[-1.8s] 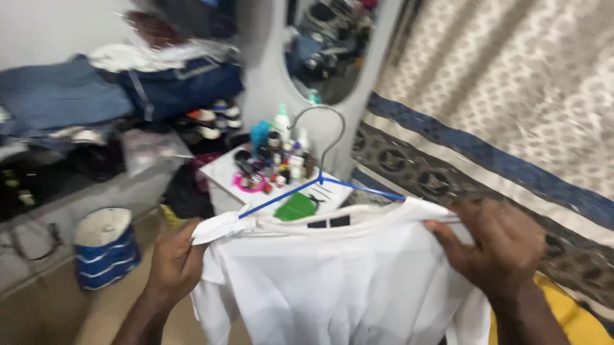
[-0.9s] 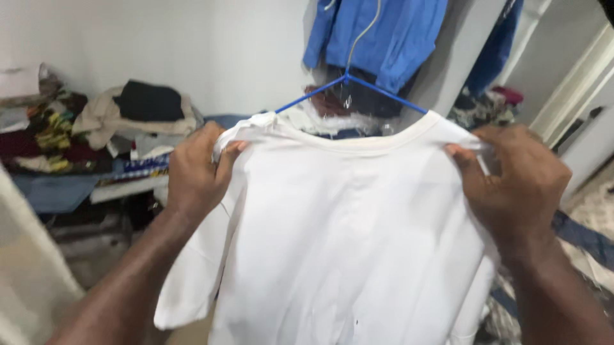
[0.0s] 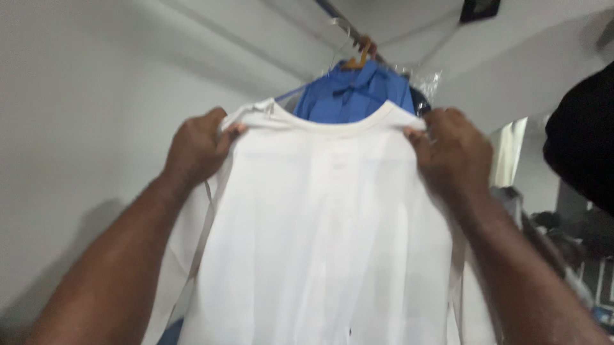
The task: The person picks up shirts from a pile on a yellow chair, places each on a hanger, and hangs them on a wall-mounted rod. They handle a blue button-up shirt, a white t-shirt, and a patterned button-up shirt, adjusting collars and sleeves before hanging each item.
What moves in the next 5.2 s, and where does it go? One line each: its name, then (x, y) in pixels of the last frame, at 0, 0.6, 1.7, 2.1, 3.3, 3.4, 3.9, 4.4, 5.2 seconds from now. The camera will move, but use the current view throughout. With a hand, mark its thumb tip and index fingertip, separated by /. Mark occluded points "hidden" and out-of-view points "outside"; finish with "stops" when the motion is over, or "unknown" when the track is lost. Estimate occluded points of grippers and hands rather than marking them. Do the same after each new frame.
white t-shirt: (326, 244) (349, 183) (366, 136) (363, 152) (335, 192) (334, 192) (329, 197) (326, 226) hidden
blue wire hanger: (332, 77) (365, 73) (382, 44) (375, 58) hidden hidden hidden hidden hidden
left hand: (244, 127)/(223, 132) (302, 102)/(286, 101) (328, 89)/(316, 71) (329, 124)/(316, 97) (251, 255)/(243, 249) (258, 263)/(250, 259) (250, 268)/(236, 239) outside unknown
right hand: (406, 134)/(425, 127) (420, 114)/(435, 106) (425, 68)/(438, 66) (404, 84)/(429, 63) (421, 286)/(422, 277) (418, 291)/(415, 282) (405, 321)/(405, 311) outside unknown

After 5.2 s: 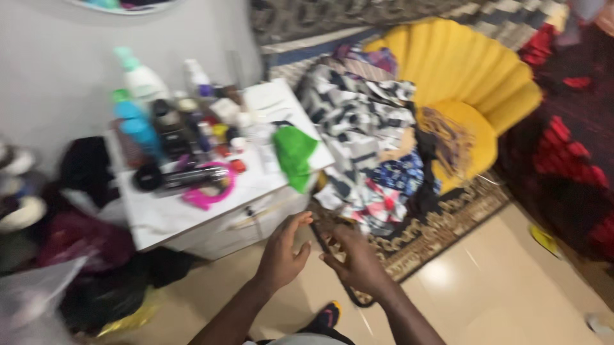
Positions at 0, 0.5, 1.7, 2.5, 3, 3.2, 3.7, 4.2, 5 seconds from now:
grey, black and white patterned shirt: (357, 129) (357, 129) (386, 79) (388, 94) (434, 33) (446, 10) (435, 67) (430, 74) (457, 65)
left hand: (307, 243)/(309, 210) (378, 175)/(381, 153) (414, 75)/(412, 87) (396, 92)/(398, 85) (452, 2)/outside outside (468, 0)/(461, 12) (455, 21)/(458, 22) (450, 74)/(446, 65)
right hand: (321, 258)/(323, 231) (397, 201)/(397, 183) (433, 74)/(431, 63) (428, 78)/(419, 68) (473, 11)/outside outside (463, 18)/(470, 15) (474, 11)/(470, 17) outside

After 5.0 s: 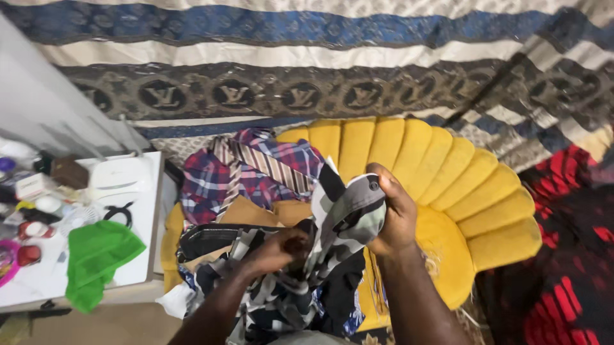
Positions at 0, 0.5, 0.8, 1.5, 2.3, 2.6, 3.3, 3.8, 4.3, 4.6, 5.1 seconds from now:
grey, black and white patterned shirt: (302, 259) (314, 239) (307, 260) (274, 260) (256, 252) (249, 259) (252, 269) (277, 263) (279, 270) (260, 268) (230, 210)
blue wire hanger: hidden hidden hidden hidden (359, 207) (361, 206) (393, 216) (414, 217) (418, 204) (406, 189) (435, 162)
left hand: (306, 257)/(311, 237) (223, 192)/(235, 187) (148, 233)/(168, 238) (246, 178)/(247, 180) (185, 217)/(187, 219) (178, 234)/(178, 236) (183, 243)/(182, 244) (205, 261)/(205, 259) (219, 264)/(221, 265) (194, 247)/(200, 248) (177, 128)/(181, 136)
right hand: (388, 176)/(377, 185) (535, 182)/(507, 200) (581, 222)/(553, 227) (330, 190)/(336, 187) (335, 248)/(344, 246) (339, 251)/(347, 239) (380, 239)/(383, 244) (394, 245)/(409, 243) (407, 237)/(430, 238) (393, 241)/(395, 229) (384, 230)/(404, 211)

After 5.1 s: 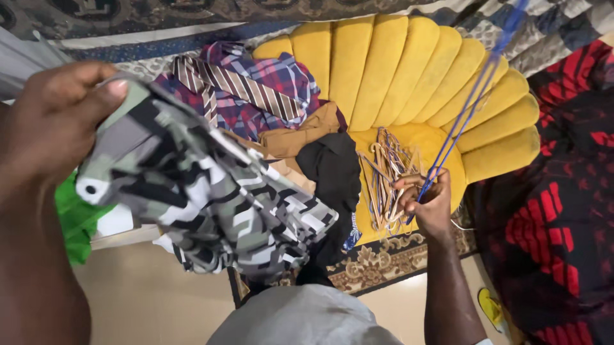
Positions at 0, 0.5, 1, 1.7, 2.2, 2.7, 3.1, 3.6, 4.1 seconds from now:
grey, black and white patterned shirt: (216, 196) (231, 224) (222, 245) (196, 266) (207, 261) (226, 250) (241, 251) (242, 240) (230, 254)
blue wire hanger: (465, 115) (344, 177) (344, 211) (261, 203) (264, 208) (249, 189) (245, 175) (237, 146) (249, 135)
left hand: (123, 91)/(132, 103) (199, 145)/(209, 100) (190, 157)/(217, 115) (246, 183)/(247, 180) (230, 133)/(213, 148) (207, 116)/(192, 134) (213, 115)/(201, 126) (217, 83)/(204, 102) (232, 145)/(228, 128)
right hand: (404, 202)/(428, 178) (365, 274)/(383, 257) (384, 286)/(374, 277) (282, 248)/(274, 249) (265, 224)/(273, 206) (296, 185)/(291, 185) (317, 169)/(316, 159) (291, 197)/(291, 184) (197, 105)/(226, 109)

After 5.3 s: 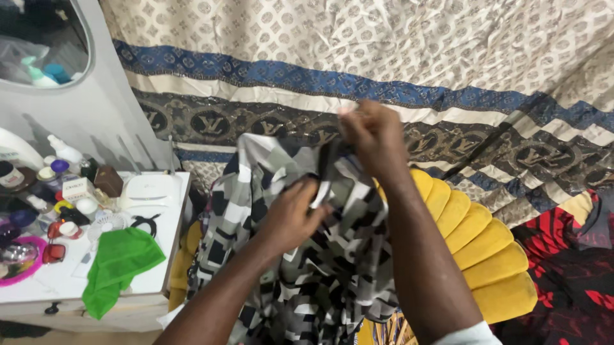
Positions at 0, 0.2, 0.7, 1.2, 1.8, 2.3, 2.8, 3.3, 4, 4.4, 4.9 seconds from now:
grey, black and white patterned shirt: (297, 254) (307, 258) (305, 248) (290, 227) (291, 206) (335, 187) (342, 194) (308, 197) (303, 208) (292, 203) (302, 194)
blue wire hanger: (345, 161) (350, 149) (327, 153) (321, 121) (349, 93) (448, 80) (435, 79) (334, 81) (332, 96) (334, 74) (343, 67)
left hand: (321, 203)/(310, 191) (331, 204)/(309, 172) (302, 155)/(294, 143) (296, 128)/(282, 128) (255, 126)/(250, 69) (214, 71)/(221, 80) (234, 95)/(244, 56) (276, 96)/(274, 87) (296, 110)/(297, 112) (281, 84)/(274, 64) (271, 147)/(275, 127)
right hand: (346, 113)/(350, 129) (339, 115)/(354, 134) (357, 152)/(371, 138) (328, 194)/(329, 179) (416, 122)/(417, 134) (479, 130)/(473, 133) (480, 136)/(475, 140) (367, 173)/(415, 144) (342, 165)/(347, 144) (377, 124)/(387, 116) (382, 124)/(390, 130)

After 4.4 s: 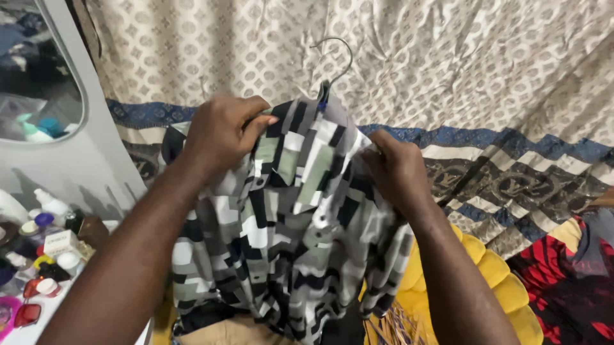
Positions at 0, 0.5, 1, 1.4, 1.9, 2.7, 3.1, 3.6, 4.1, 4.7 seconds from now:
grey, black and white patterned shirt: (288, 225) (297, 217) (302, 213) (302, 221) (298, 258) (276, 251) (274, 256) (277, 256) (273, 257) (297, 262)
blue wire hanger: (321, 107) (329, 101) (350, 109) hidden hidden hidden hidden hidden hidden hidden
left hand: (276, 117)/(269, 100) (266, 174)/(270, 156) (289, 201)/(290, 185) (308, 181)/(307, 192) (312, 206)/(313, 220) (331, 220)/(334, 222) (330, 222)/(331, 229) (330, 223)/(329, 226) (329, 213)/(328, 223) (314, 241)/(316, 234)
right hand: (362, 150)/(370, 143) (367, 150)/(374, 155) (371, 160)/(374, 161) (368, 168)/(366, 168) (372, 215)/(380, 202) (338, 232)/(344, 225) (340, 231)/(343, 220) (340, 227)/(343, 216) (331, 231)/(336, 215) (351, 208)/(349, 203)

